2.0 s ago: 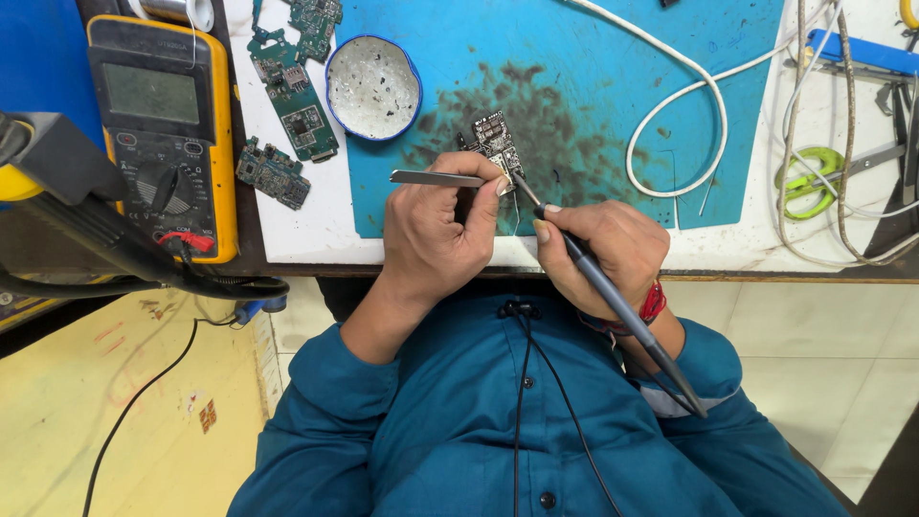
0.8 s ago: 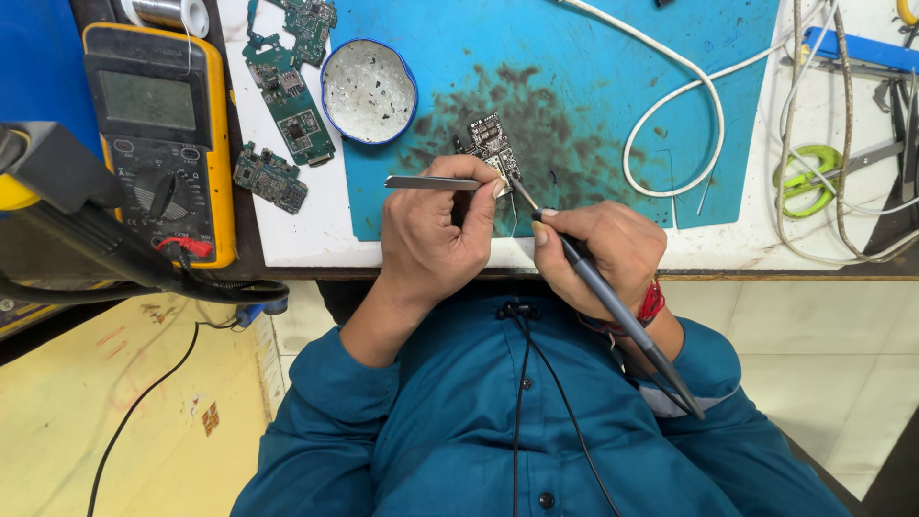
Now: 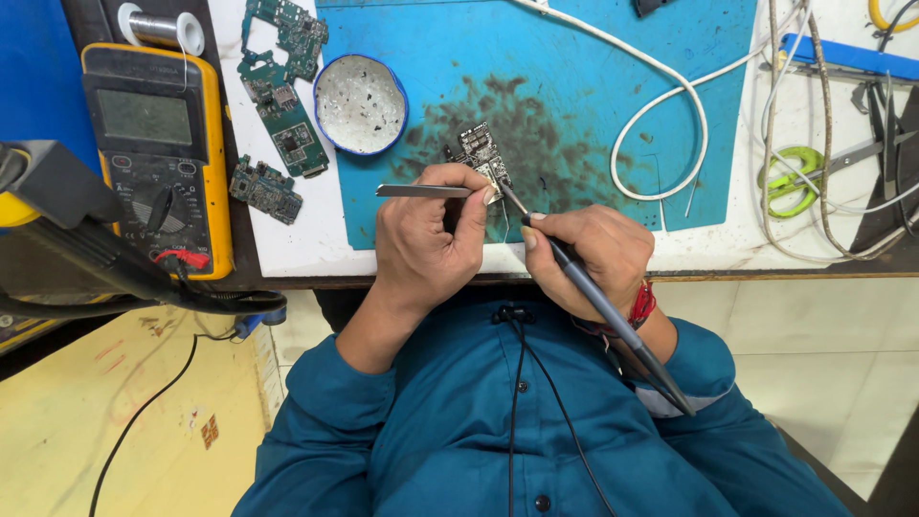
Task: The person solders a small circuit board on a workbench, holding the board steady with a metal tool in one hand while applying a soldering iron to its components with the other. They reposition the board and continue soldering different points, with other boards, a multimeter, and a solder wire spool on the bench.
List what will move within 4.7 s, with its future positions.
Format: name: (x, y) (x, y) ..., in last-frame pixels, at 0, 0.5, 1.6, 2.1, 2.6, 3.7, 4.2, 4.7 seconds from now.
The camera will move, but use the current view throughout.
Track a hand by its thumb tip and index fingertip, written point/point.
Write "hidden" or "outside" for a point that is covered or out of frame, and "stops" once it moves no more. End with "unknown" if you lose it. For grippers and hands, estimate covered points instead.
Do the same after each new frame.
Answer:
grey soldering iron: (595, 294) (595, 296) (595, 292) (593, 287) (517, 243) (641, 260) stops
metal tweezers: (435, 191) (436, 191) (436, 192) (433, 195) (360, 215) (430, 195) stops
small dark circuit board: (482, 159) (484, 159) (482, 158) (483, 163) (477, 183) (492, 181) stops
left hand: (485, 189)/(479, 185) (484, 189)/(479, 184) (484, 183)/(478, 174) (482, 191)/(475, 182) (430, 200)/(410, 184) (484, 183)/(475, 171) stops
right hand: (529, 229)/(542, 220) (532, 230)/(543, 221) (531, 229)/(545, 221) (533, 224)/(543, 201) (480, 221)/(497, 160) (554, 199)/(558, 194) stops

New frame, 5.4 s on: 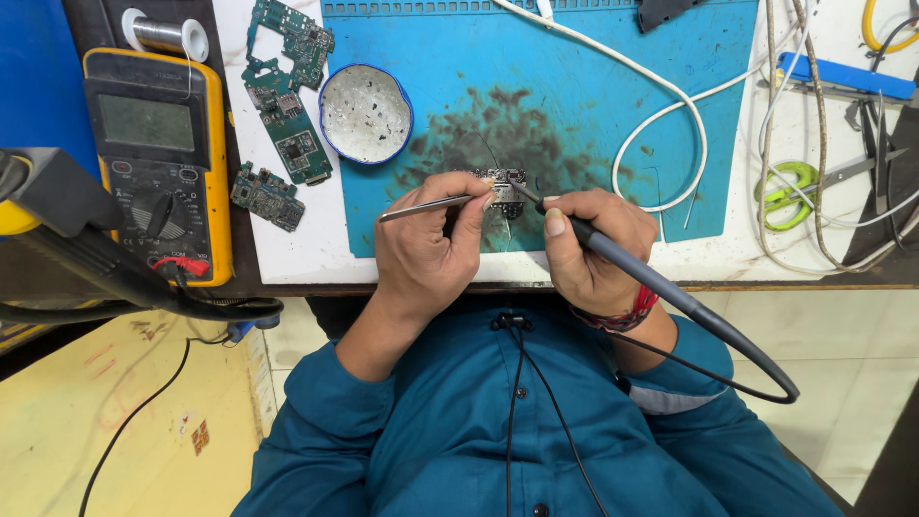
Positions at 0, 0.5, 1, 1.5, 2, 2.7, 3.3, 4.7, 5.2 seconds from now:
grey soldering iron: (638, 269) (638, 271) (637, 269) (638, 271) (638, 268) (639, 281) (543, 256) (584, 241) (649, 279)
metal tweezers: (437, 204) (435, 205) (435, 204) (435, 205) (436, 205) (438, 210) (276, 226) (345, 199) (439, 197)
left hand: (489, 193)/(481, 183) (487, 193)/(479, 184) (488, 193)/(480, 184) (488, 194)/(480, 183) (488, 194)/(480, 185) (489, 200)/(480, 191) (352, 182)/(330, 167) (421, 171)/(410, 162) (492, 191)/(487, 182)
right hand: (552, 208)/(555, 204) (552, 208)/(555, 205) (551, 207)/(555, 203) (553, 209)/(557, 207) (552, 207)/(557, 205) (559, 212)/(562, 197) (489, 246)/(524, 185) (543, 211)/(585, 169) (569, 216)/(573, 208)

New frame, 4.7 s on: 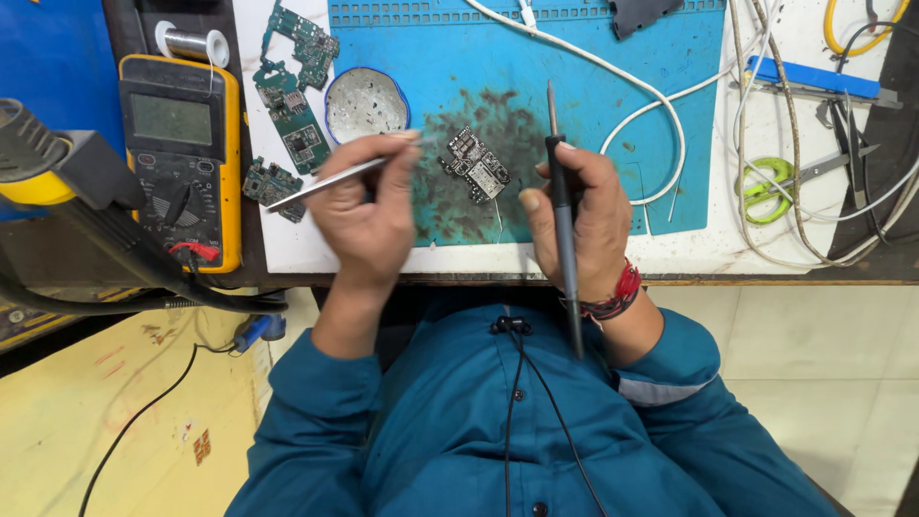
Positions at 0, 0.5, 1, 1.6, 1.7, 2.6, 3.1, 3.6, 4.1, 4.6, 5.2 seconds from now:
grey soldering iron: (563, 215) (625, 250) (617, 250) (618, 252) (615, 253) (605, 267) (599, 266) (599, 266) (597, 266) (594, 266) (589, 268)
metal tweezers: (342, 175) (429, 177) (438, 177) stops
left hand: (411, 152)/(401, 142) (478, 172)/(473, 162) (484, 172)/(478, 165) stops
right hand: (525, 189)/(561, 147) (549, 193)/(553, 186) (536, 196)/(543, 192) (538, 197)/(544, 196) (538, 197)/(544, 196) (535, 203)/(540, 198) (530, 205)/(538, 198) stops

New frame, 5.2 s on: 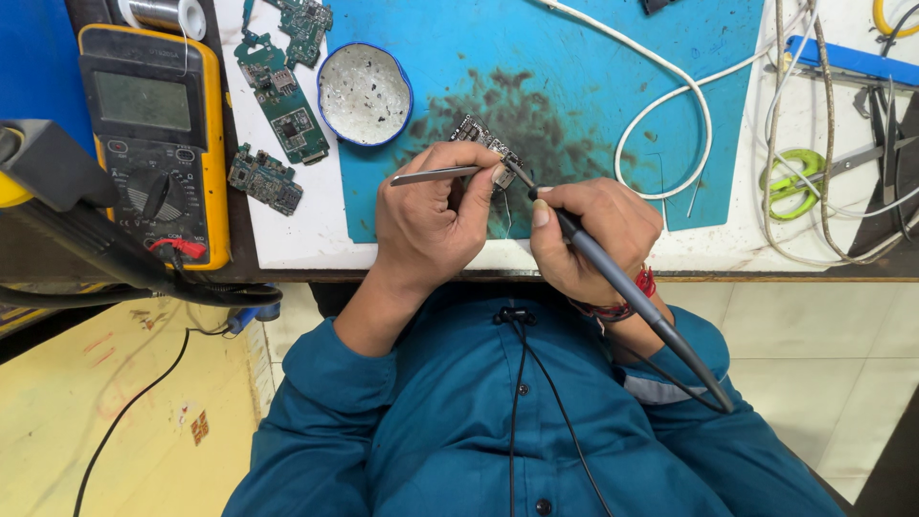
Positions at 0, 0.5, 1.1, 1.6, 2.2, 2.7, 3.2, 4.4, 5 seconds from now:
grey soldering iron: (610, 269) (576, 239) (614, 246) (635, 250) stops
small dark circuit board: (485, 154) (486, 154) (494, 177) stops
right hand: (542, 203)/(550, 196) (536, 181)/(546, 157) (545, 196)/(560, 165) (554, 197)/(564, 194) stops

